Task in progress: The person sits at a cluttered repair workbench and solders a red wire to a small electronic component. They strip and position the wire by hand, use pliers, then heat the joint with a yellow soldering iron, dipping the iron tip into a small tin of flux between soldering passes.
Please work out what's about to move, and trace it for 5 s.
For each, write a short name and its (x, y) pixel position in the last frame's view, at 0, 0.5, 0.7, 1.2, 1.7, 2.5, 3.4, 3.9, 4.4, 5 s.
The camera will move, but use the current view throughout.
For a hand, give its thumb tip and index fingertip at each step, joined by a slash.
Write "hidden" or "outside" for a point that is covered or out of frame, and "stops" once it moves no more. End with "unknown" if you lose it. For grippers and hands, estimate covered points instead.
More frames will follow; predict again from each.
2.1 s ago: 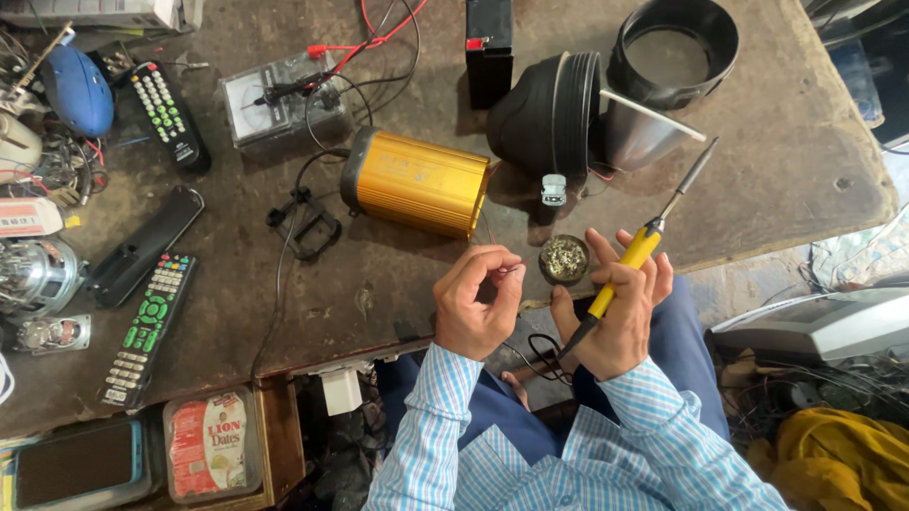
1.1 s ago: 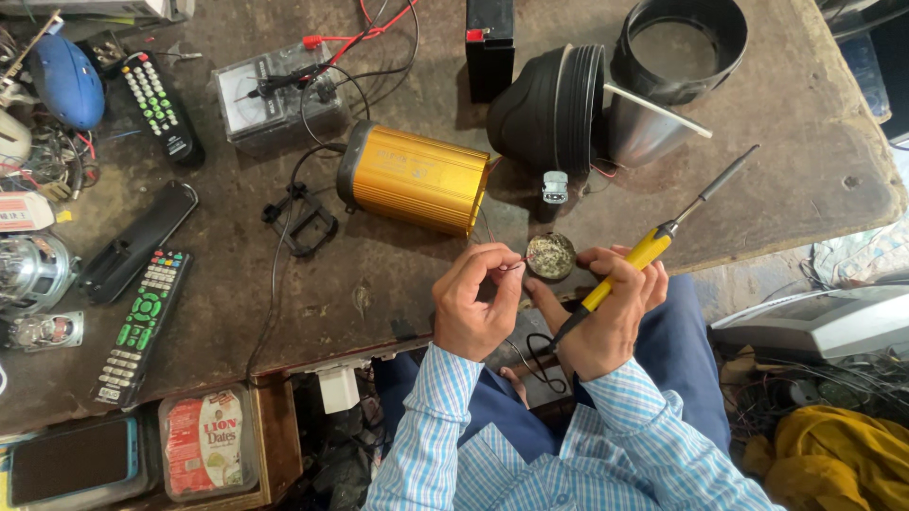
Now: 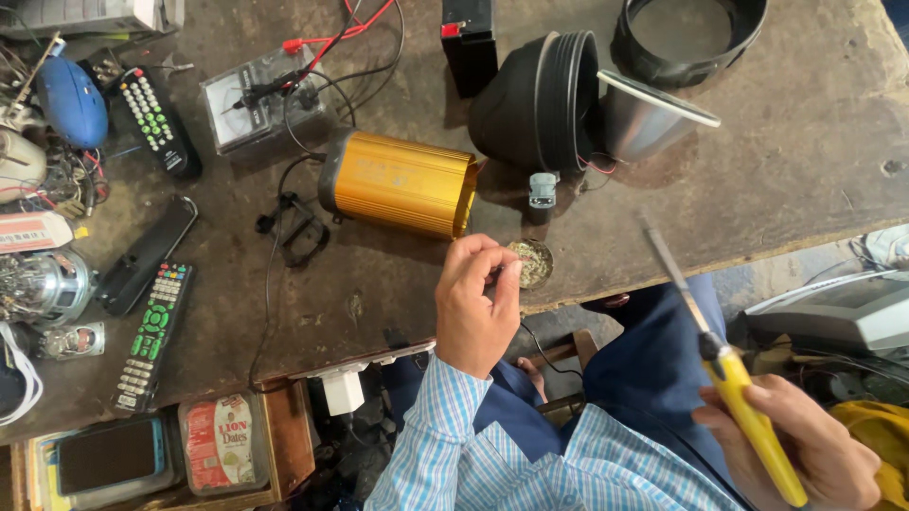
yellow soldering iron: (724, 366) (687, 352) (658, 337) (631, 328) (631, 317) (651, 300) (640, 298) (660, 305) (647, 305) (648, 300)
right hand: (713, 415)/(756, 381) (701, 373)/(716, 347) (673, 363)/(678, 338) (646, 344)/(648, 326) (653, 346)/(649, 326) (683, 323)/(682, 302) (669, 323)/(668, 307) (690, 327)/(684, 312) (676, 324)/(672, 315) (678, 323)/(678, 308)

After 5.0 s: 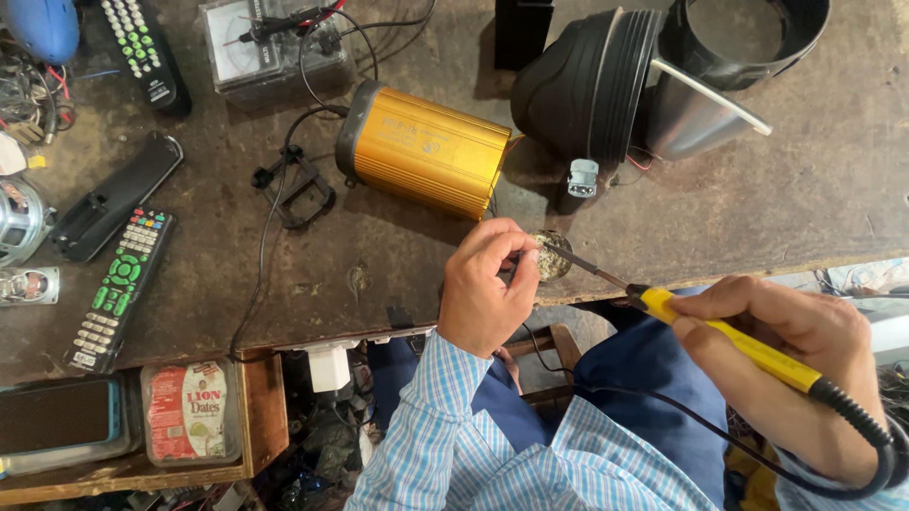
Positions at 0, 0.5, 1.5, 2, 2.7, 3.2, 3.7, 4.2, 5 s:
yellow soldering iron: (660, 304) (653, 303) (699, 352) (658, 317) (650, 307) (647, 299) (654, 292) (698, 328) (652, 349)
thin red wire: hidden hidden (529, 242) (532, 242) (531, 244) (532, 247) (530, 248) (524, 247) (507, 269)
left hand: (533, 251)/(531, 244) (533, 252)/(531, 245) (523, 244)/(522, 239) (528, 246)/(528, 239) (529, 248)/(530, 239) (528, 252)/(529, 243) (526, 251)/(526, 244) (523, 246)/(523, 241) (500, 273)/(501, 265)
right hand: (689, 330)/(689, 314) (686, 346)/(675, 319) (733, 382)/(726, 367) (680, 346)/(677, 331) (676, 343)/(672, 324) (670, 330)/(666, 310) (684, 321)/(673, 305) (728, 371)/(714, 348) (675, 384)/(675, 365)

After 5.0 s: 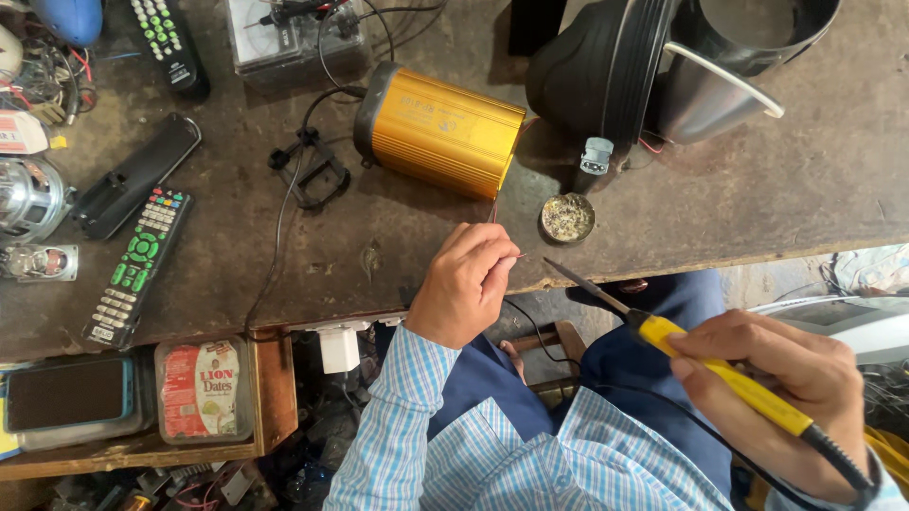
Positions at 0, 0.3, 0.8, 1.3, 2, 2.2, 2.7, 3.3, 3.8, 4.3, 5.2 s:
yellow soldering iron: (662, 334) (640, 323) (647, 321) (638, 318) (670, 308) (732, 348) (762, 358) (768, 365) (762, 367) (752, 365) (687, 309)
thin red wire: (517, 255) (500, 217) (502, 216) (503, 216) (499, 214) (518, 255) (517, 232) (509, 230) (519, 231) (521, 244) hidden
left hand: (511, 259)/(511, 252) (513, 259)/(513, 253) (517, 260)/(517, 255) (518, 261)/(518, 256) (514, 257)/(513, 251) (513, 255)/(510, 251) (479, 256)/(495, 209) (488, 236)/(492, 225) (502, 236)/(504, 217) (513, 234)/(510, 223) (534, 233)/(532, 225)
right hand: (684, 368)/(684, 349) (659, 357)/(661, 338) (671, 355)/(669, 338) (668, 354)/(663, 333) (699, 334)/(696, 315) (766, 380)/(760, 360) (793, 390)/(796, 372) (794, 395)/(801, 375) (787, 397)/(797, 376) (780, 395)/(786, 375) (711, 330)/(711, 311)

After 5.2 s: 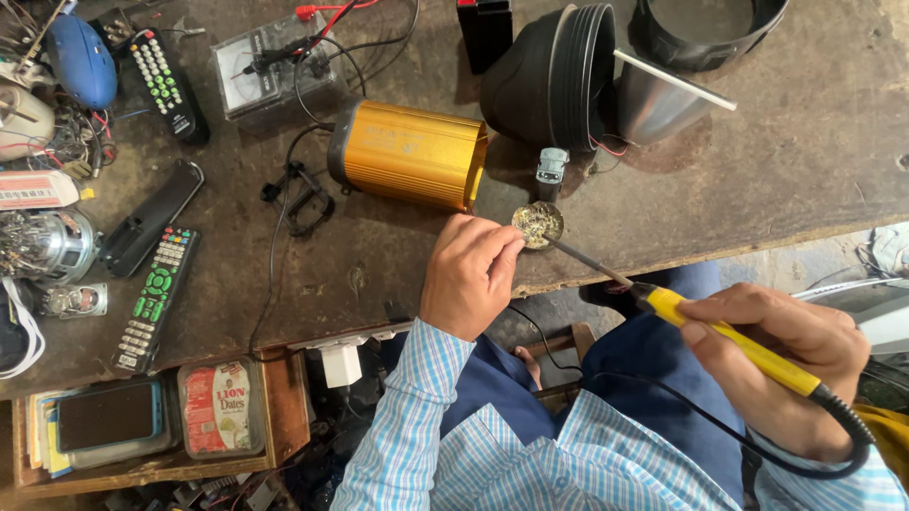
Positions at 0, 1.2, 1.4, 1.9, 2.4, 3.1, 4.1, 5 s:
yellow soldering iron: (669, 305) (651, 325) (639, 324) (631, 319) (608, 311) (614, 306) outside hidden
thin red wire: hidden (506, 262) (509, 261) (480, 222) (483, 219) (483, 217) (486, 233) (486, 233)
left hand: (517, 240)/(515, 233) (503, 266)/(500, 261) (503, 265)/(502, 260) (508, 265)/(506, 261) (513, 264)/(509, 260) (513, 261)/(510, 258) (566, 356)/(566, 320) (582, 332)/(566, 308)
right hand: (695, 325)/(693, 306) (674, 345)/(678, 335) (660, 342)/(660, 328) (651, 338)/(650, 324) (624, 351)/(619, 324) (633, 337)/(629, 315) outside/(902, 338) (579, 249)/(584, 242)

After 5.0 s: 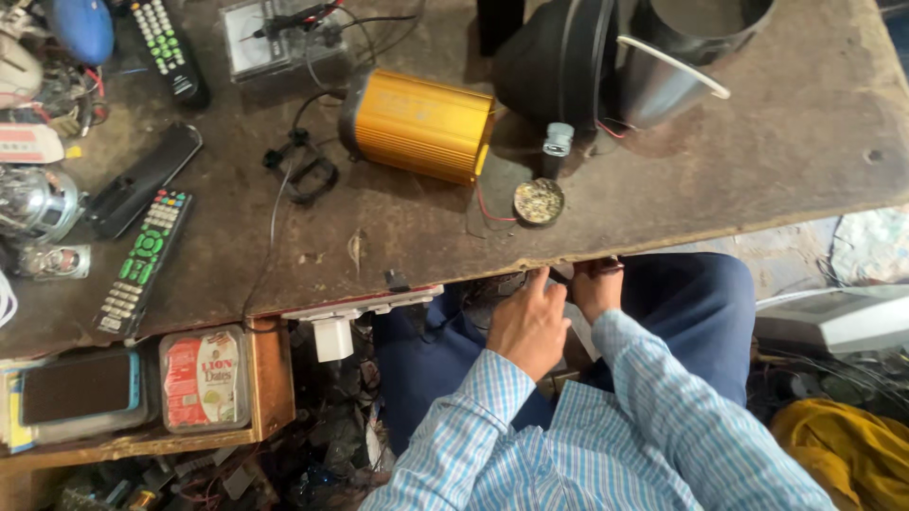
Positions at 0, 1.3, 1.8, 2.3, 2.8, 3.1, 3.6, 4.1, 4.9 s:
orange-handled screwdrivers: hidden (550, 388) (550, 388) (559, 372) (557, 327) (559, 317) (558, 312) stops
tangle of ribbon cables and wires: hidden (635, 352) (644, 333) (661, 287) (658, 309) (673, 302) stops
left hand: (568, 322)/(554, 298) (517, 376)/(506, 375) (532, 381)/(525, 370) (542, 391)/(530, 351) (539, 350)/(519, 314) (540, 342)/(521, 299) (536, 331)/(522, 297) (543, 323)/(522, 293) (543, 323)/(524, 293)
right hand: (565, 245)/(570, 239) (646, 439)/(658, 429) (598, 389)/(610, 361) (594, 334)/(607, 315) (692, 328)/(691, 324) (679, 401)/(650, 379) (662, 377)/(657, 375) (641, 375)/(634, 370) (567, 384)/(556, 364)

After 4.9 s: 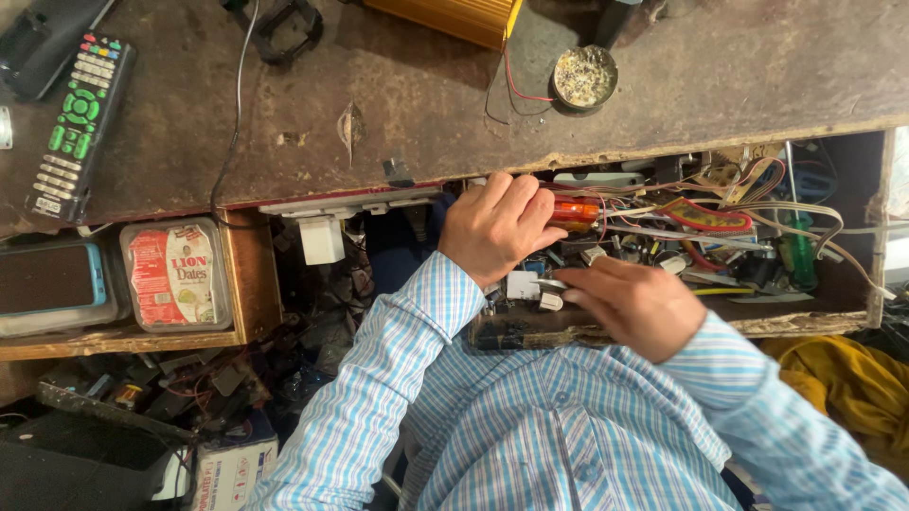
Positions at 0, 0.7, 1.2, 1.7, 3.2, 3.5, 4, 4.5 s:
wooden drawer of tools and wires: (675, 253) (675, 253) (675, 253) (675, 253) (684, 188) (697, 180) (679, 186) (679, 186)
short piece of solder wire: hidden hidden (546, 301) (657, 103) hidden hidden (632, 140) (632, 140)
left hand: (558, 234)/(541, 198) (558, 234)/(547, 198) (559, 235)/(545, 196) (555, 252)/(546, 212) (504, 224)/(490, 209) (642, 200)/(605, 114) (649, 263)/(636, 196) (591, 265)/(569, 190)
right hand: (575, 300)/(565, 278) (529, 285)/(539, 280) (551, 310)/(552, 301) (703, 128)/(716, 120) (665, 227)/(669, 228) (602, 207)/(605, 198) (590, 212)/(591, 208) (588, 199)/(588, 198)

